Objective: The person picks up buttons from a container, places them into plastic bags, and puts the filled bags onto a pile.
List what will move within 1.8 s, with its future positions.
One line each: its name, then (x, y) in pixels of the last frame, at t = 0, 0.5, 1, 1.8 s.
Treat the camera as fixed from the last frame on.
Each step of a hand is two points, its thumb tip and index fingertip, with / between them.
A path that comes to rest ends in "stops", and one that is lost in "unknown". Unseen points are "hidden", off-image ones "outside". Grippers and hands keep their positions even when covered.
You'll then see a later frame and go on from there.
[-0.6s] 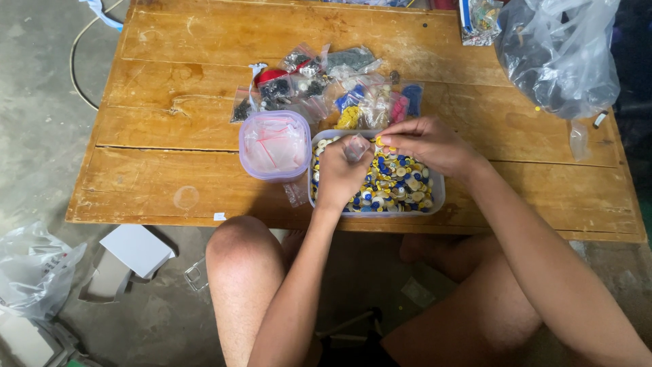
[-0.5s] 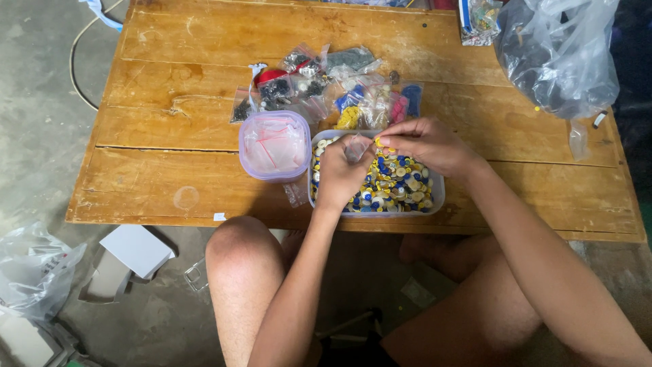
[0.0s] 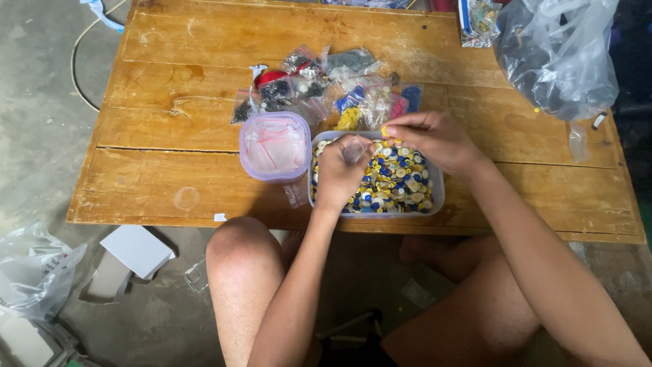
small clear plastic bag: (354, 152) (364, 159) stops
pinch of yellow and blue buttons: (385, 131) (374, 149) (384, 143) hidden
left hand: (372, 148)/(376, 143) (389, 161)/(378, 159) (394, 164)/(385, 160) (399, 159)/(391, 156)
right hand: (389, 132)/(385, 125) (379, 150)/(372, 141) (378, 149)/(368, 139) (376, 146)/(361, 136)

